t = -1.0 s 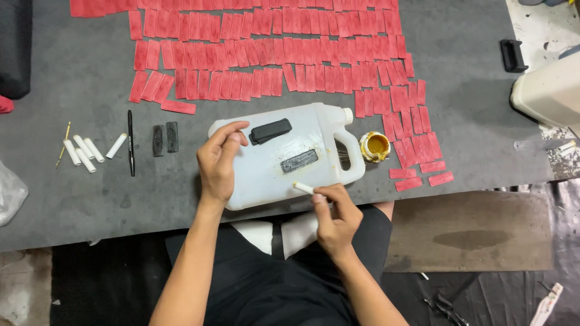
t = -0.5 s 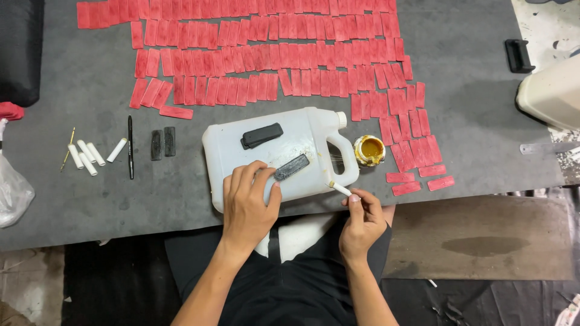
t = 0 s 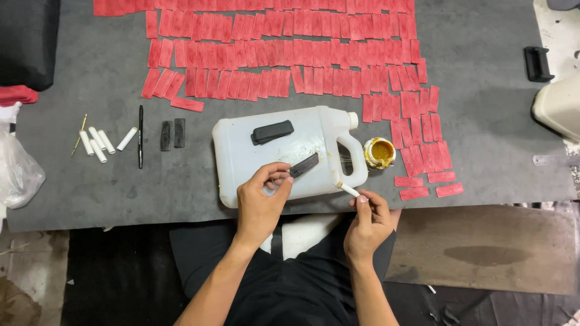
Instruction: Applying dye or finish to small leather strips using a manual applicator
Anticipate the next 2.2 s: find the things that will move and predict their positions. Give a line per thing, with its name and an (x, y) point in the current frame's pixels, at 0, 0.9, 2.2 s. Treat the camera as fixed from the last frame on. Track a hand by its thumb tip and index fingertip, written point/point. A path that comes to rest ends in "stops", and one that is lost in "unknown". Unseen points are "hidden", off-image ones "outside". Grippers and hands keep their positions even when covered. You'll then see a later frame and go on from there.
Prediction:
white applicator stick: (350, 190) (338, 183) (362, 195)
glossy black leather strip: (304, 165) (163, 167) (170, 167)
matte black leather strip: (274, 130) (274, 130) (295, 145)
left hand: (290, 181)/(288, 169) (157, 183)/(153, 176) (288, 157)/(289, 141)
right hand: (362, 196)/(362, 191) (353, 190)/(352, 186) (375, 202)/(377, 196)

